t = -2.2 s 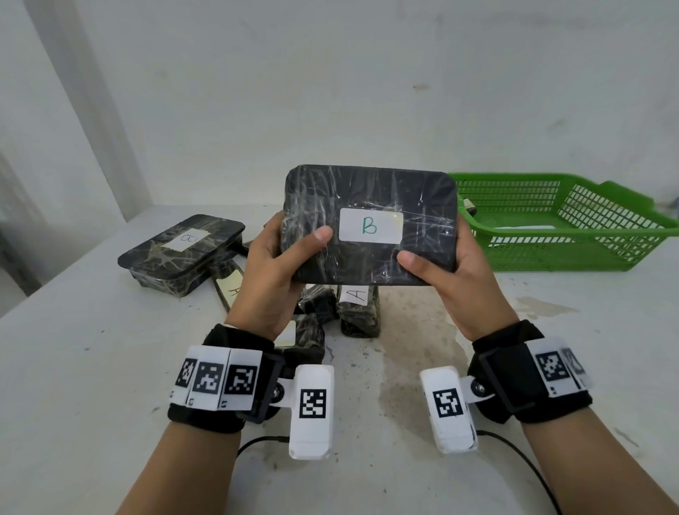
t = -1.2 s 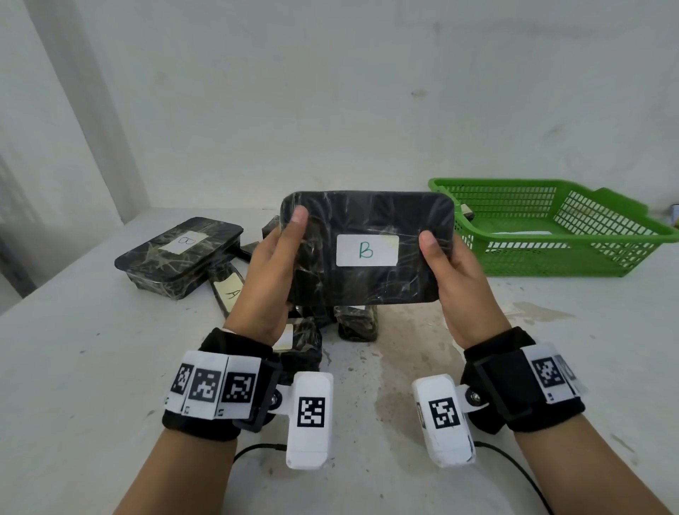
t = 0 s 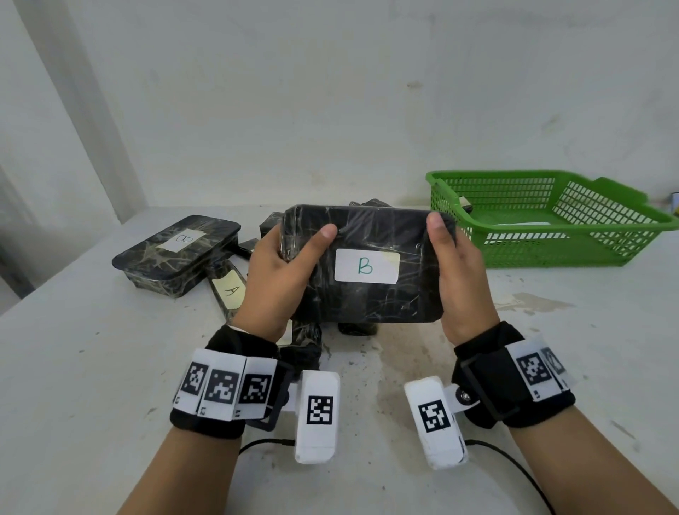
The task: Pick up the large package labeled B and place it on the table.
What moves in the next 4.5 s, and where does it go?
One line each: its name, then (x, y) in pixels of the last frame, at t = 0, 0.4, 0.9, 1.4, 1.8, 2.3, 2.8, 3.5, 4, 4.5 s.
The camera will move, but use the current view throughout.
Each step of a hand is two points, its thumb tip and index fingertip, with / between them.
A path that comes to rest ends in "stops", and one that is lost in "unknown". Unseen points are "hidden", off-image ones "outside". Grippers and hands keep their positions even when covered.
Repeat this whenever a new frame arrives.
large black wrapped package labeled B: (367, 264) (371, 266) (357, 236) (375, 224) (362, 233) (367, 243) (367, 252) (371, 251) (373, 247) (371, 245)
left hand: (331, 224)/(328, 225) (340, 240)/(332, 229) (331, 230)/(312, 211) (314, 202)/(310, 169) (315, 225)/(319, 183) (331, 233)/(329, 227) (348, 243)/(323, 234) (352, 248)/(326, 233) (338, 238)/(331, 231) (336, 241)/(328, 225)
right hand: (427, 218)/(407, 219) (415, 230)/(409, 224) (448, 204)/(409, 206) (435, 219)/(439, 199) (422, 227)/(407, 216) (427, 224)/(416, 230) (404, 242)/(410, 237) (398, 253)/(414, 236) (416, 236)/(416, 231) (417, 238)/(416, 231)

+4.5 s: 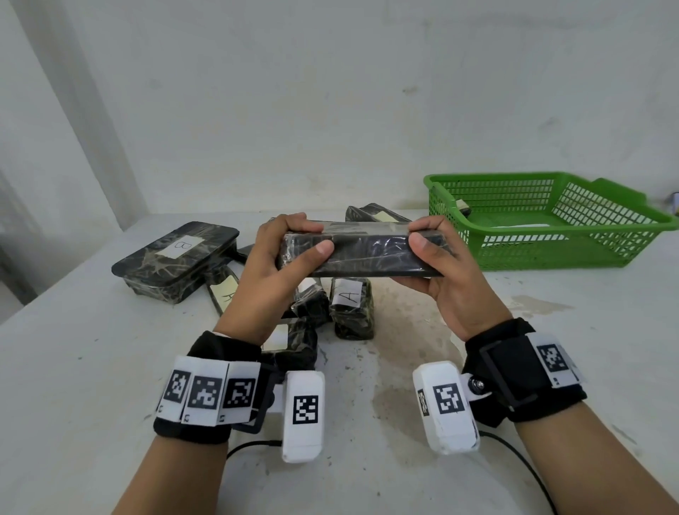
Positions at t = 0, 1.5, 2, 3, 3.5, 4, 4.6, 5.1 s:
large black wrapped package labeled B: (364, 250) (359, 237) (355, 274) (366, 276) (361, 275) (358, 263) (356, 252) (355, 255)
left hand: (328, 245)/(321, 230) (296, 212)/(312, 218) (301, 226)/(313, 231) (342, 256)/(322, 231) (338, 261)/(320, 230) (312, 248)/(301, 215) (328, 269)/(300, 209) (330, 262)/(310, 225)
right hand: (410, 242)/(409, 235) (412, 241)/(408, 218) (417, 221)/(395, 226) (397, 240)/(410, 230) (387, 256)/(402, 233) (385, 272)/(399, 230) (382, 266)/(400, 220) (369, 276)/(398, 219)

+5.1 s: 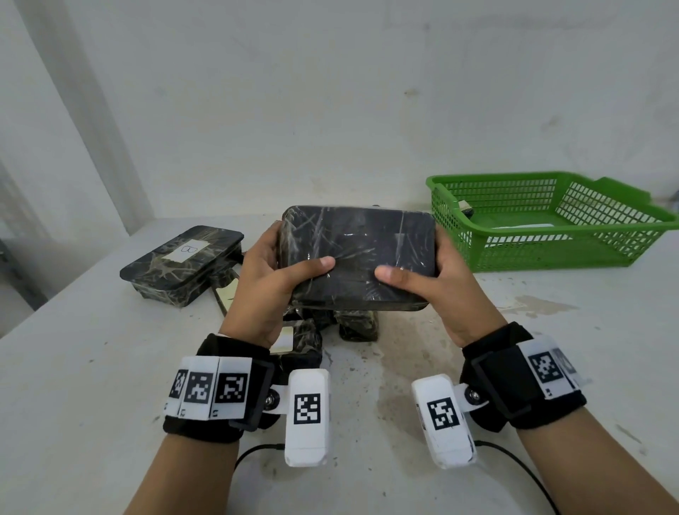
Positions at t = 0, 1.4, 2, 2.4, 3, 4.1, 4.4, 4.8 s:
large black wrapped package labeled B: (359, 258) (367, 261) (372, 239) (365, 243) (367, 247) stops
left hand: (334, 266)/(314, 229) (320, 232)/(320, 229) (327, 236)/(317, 208) (312, 232)/(315, 223) (330, 230)/(314, 222) (327, 229)/(300, 220) (335, 230)/(305, 219) (356, 249)/(317, 221)
right hand: (372, 279)/(401, 222) (414, 231)/(414, 225) (436, 215)/(413, 227) (435, 208)/(408, 221) (403, 234)/(407, 223) (422, 220)/(416, 221) (423, 217)/(425, 221) (391, 238)/(407, 227)

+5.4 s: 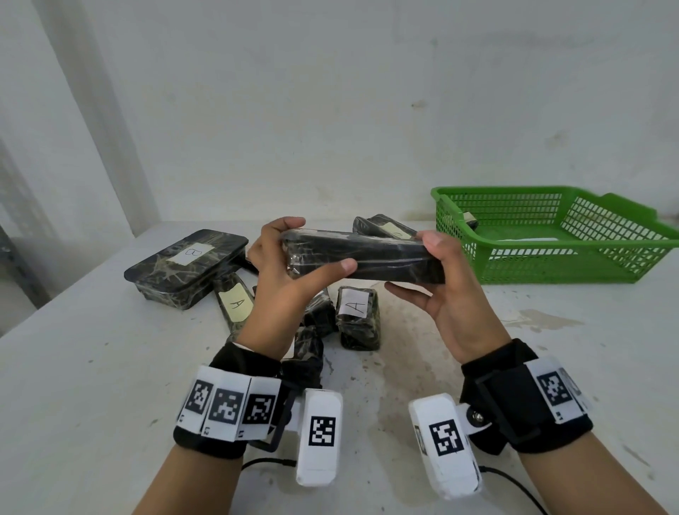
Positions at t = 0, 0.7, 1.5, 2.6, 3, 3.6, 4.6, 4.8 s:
large black wrapped package labeled B: (363, 256) (360, 232) (372, 253) (380, 256) (381, 256) (375, 258) (372, 233) (366, 237)
left hand: (353, 265)/(308, 213) (307, 235)/(291, 218) (349, 257)/(328, 237) (355, 257)/(340, 242) (362, 263)/(340, 241) (361, 270)/(333, 245) (337, 235)/(331, 211) (298, 211)/(339, 209)
right hand: (426, 240)/(410, 238) (435, 233)/(407, 227) (414, 239)/(403, 234) (395, 258)/(411, 244) (392, 261)/(410, 245) (406, 239)/(403, 232) (403, 271)/(420, 224) (402, 274)/(418, 224)

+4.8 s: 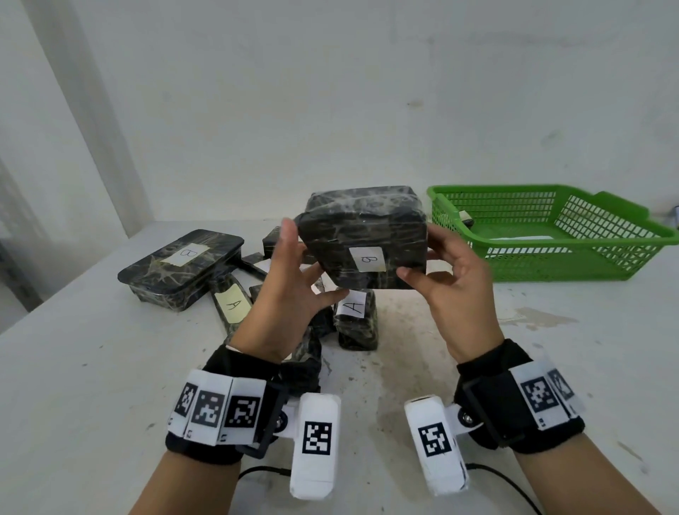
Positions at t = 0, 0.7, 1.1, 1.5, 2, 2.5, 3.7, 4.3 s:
large black wrapped package labeled B: (364, 238) (378, 243) (377, 251) (381, 253) (382, 255) (381, 251) (430, 275) (541, 312)
left hand: (297, 213)/(336, 210) (345, 261)/(338, 222) (351, 259)/(345, 231) (358, 263)/(350, 235) (354, 261)/(352, 237) (359, 267)/(347, 243) (352, 271)/(360, 247) (512, 349)/(493, 311)
right hand: (400, 274)/(416, 224) (403, 248)/(401, 214) (402, 241)/(400, 223) (424, 235)/(406, 225) (402, 243)/(404, 233) (391, 263)/(403, 230) (484, 269)/(495, 260) (584, 319)/(587, 306)

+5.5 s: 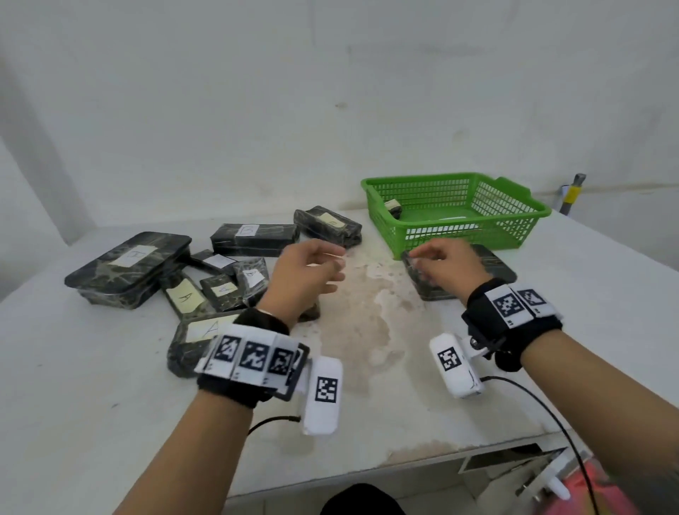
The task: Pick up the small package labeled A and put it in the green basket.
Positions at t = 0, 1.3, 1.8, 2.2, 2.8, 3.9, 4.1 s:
small black wrapped package with white label A: (309, 311) (276, 231) (282, 245) (288, 251) (284, 255) (281, 245) (280, 244)
left hand: (338, 262)/(343, 256) (263, 237)/(272, 223) (262, 234)/(277, 244) (268, 238)/(284, 244) (262, 240)/(280, 243) (267, 247)/(275, 232) (267, 245)/(276, 232)
right hand: (415, 263)/(410, 260) (294, 240)/(306, 226) (300, 229)/(294, 226) (305, 225)/(299, 238) (291, 230)/(292, 242) (296, 240)/(291, 222) (289, 239)/(290, 220)

